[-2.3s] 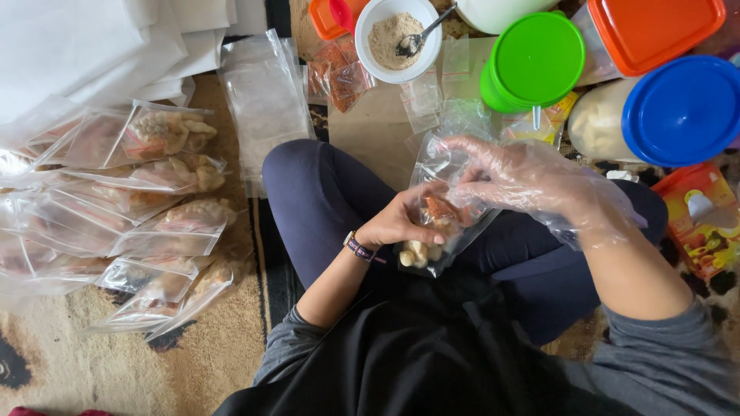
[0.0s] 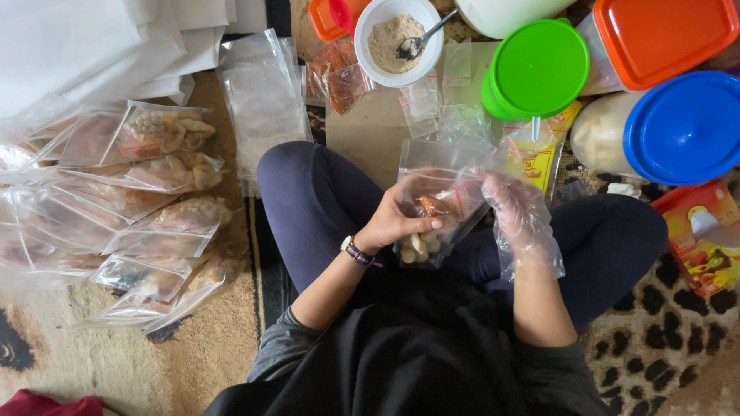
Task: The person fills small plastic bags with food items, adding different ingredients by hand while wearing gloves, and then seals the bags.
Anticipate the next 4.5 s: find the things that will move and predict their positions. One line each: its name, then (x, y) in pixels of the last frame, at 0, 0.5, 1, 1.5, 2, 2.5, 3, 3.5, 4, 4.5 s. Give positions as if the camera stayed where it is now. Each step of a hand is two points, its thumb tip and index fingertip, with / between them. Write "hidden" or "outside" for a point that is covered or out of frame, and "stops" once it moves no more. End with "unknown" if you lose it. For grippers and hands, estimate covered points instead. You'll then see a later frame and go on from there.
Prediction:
clear zip bag of snacks and seasoning packets: (436, 208) (433, 224) (434, 230) (435, 232) (431, 233) (434, 231) (435, 228) (428, 223) (436, 216) (445, 207)
left hand: (445, 227)/(442, 173) (445, 238)/(444, 206) (446, 238)/(446, 199) (451, 262)/(449, 211) (451, 260)/(451, 206) (453, 257)/(452, 209) (454, 249)/(450, 230) (442, 243)/(444, 208) (442, 238)/(447, 186) (443, 192)/(446, 171)
right hand: (516, 186)/(481, 149) (492, 218)/(514, 175) (464, 203)/(468, 196) (459, 257)/(459, 231) (450, 250)/(416, 230) (457, 252)/(437, 228) (461, 240)/(457, 217) (463, 209)/(453, 188) (489, 197)/(484, 178) (491, 181)/(488, 178)

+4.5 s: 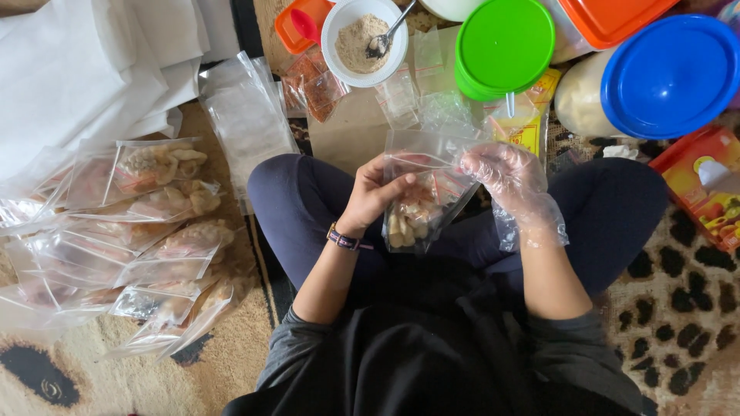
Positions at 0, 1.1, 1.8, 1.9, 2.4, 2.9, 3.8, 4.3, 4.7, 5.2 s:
clear zip bag of snacks and seasoning packets: (425, 194) (422, 193) (427, 182) (428, 182) (431, 179) (430, 175) (425, 187) stops
left hand: (419, 179)/(420, 158) (401, 159)/(409, 155) (421, 219)/(416, 161) (425, 230)/(418, 162) (427, 225)/(426, 169) (420, 208)/(415, 153) (401, 146)/(404, 138) (394, 148)/(401, 142) stops
right hand: (467, 161)/(465, 159) (465, 158)/(462, 165) (462, 146)/(466, 153) (464, 144)/(468, 155) (465, 139)/(468, 153) (457, 137)/(462, 151) (461, 151)/(461, 160) (460, 152)/(459, 168) (453, 155)/(457, 162) (451, 154)/(460, 160)

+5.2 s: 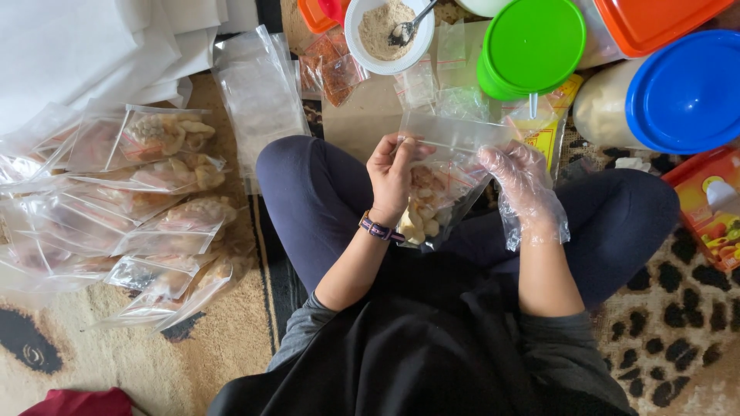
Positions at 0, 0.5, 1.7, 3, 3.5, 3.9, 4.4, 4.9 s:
left hand: (410, 140)/(419, 137) (437, 148)/(434, 142) (431, 154)/(430, 152) (430, 155)/(430, 153) (432, 158)/(432, 156) (435, 157)/(434, 155) (443, 167)/(440, 165) (446, 172)/(442, 164)
right hand: (474, 149)/(480, 156) (486, 149)/(485, 159) (465, 176)/(467, 159) (464, 163)/(469, 159) (472, 159)/(474, 153) (462, 162)/(467, 160) (459, 167)/(465, 162) (446, 169)/(452, 163)

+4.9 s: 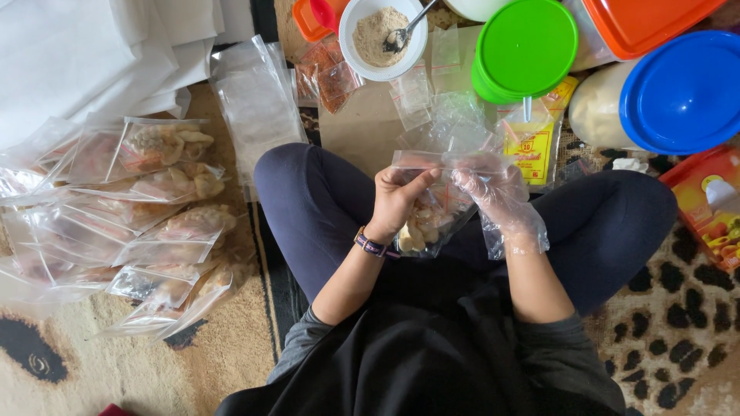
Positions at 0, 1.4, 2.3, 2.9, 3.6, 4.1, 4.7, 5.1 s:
clear zip bag of snacks and seasoning packets: (435, 203) (432, 199) (434, 198) (445, 191) (450, 198) (448, 202) stops
left hand: (440, 177)/(437, 170) (405, 164)/(403, 166) (429, 166)/(425, 162) (451, 158)/(442, 153) (448, 172)/(437, 172) (440, 179)/(434, 178) (435, 179)/(431, 175) (433, 178)/(431, 172)
right hand: (440, 174)/(447, 168) (453, 170)/(457, 170) (452, 167)/(456, 167) (472, 151)/(470, 155) (471, 157)/(475, 160) (476, 170)/(465, 169) (482, 174)/(490, 172) (481, 176)/(485, 169)

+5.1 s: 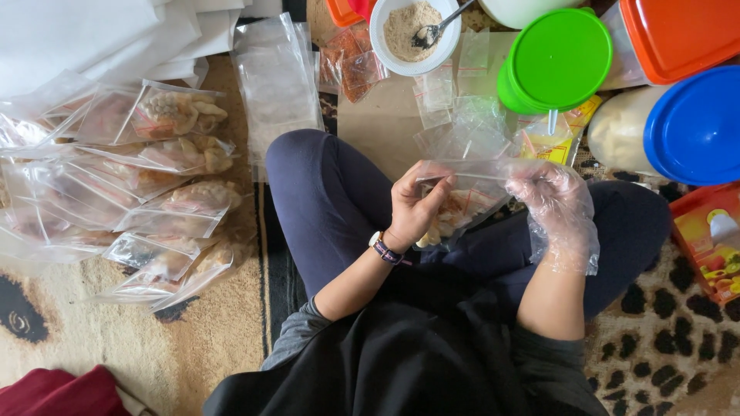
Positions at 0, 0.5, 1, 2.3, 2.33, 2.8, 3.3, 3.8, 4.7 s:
left hand: (455, 179)/(453, 173) (464, 183)/(463, 179) (464, 184)/(464, 181) (474, 186)/(471, 183) (474, 186)/(470, 182) (480, 186)/(473, 176) (478, 189)/(472, 181) (476, 183)/(471, 178) (449, 187)/(445, 184)
right hand: (501, 183)/(505, 176) (498, 184)/(495, 177) (483, 182)/(483, 176) (485, 191)/(485, 187) (483, 191)/(482, 184) (488, 185)/(485, 178) (480, 184)/(480, 178) (483, 180)/(485, 178) (501, 181)/(498, 178)

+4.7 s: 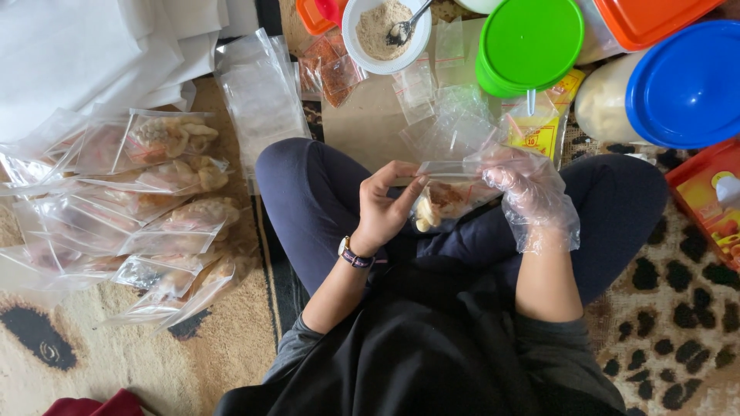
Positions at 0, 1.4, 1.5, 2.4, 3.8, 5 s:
left hand: (426, 179)/(422, 176) (442, 179)/(440, 181) (442, 181)/(441, 180) (449, 182)/(447, 182) (456, 183)/(450, 179) (469, 204)/(466, 199)
right hand: (481, 168)/(479, 165) (483, 176)/(476, 172) (482, 179)/(476, 175) (472, 181)/(474, 173) (468, 182)/(466, 175) (485, 202)/(481, 192)

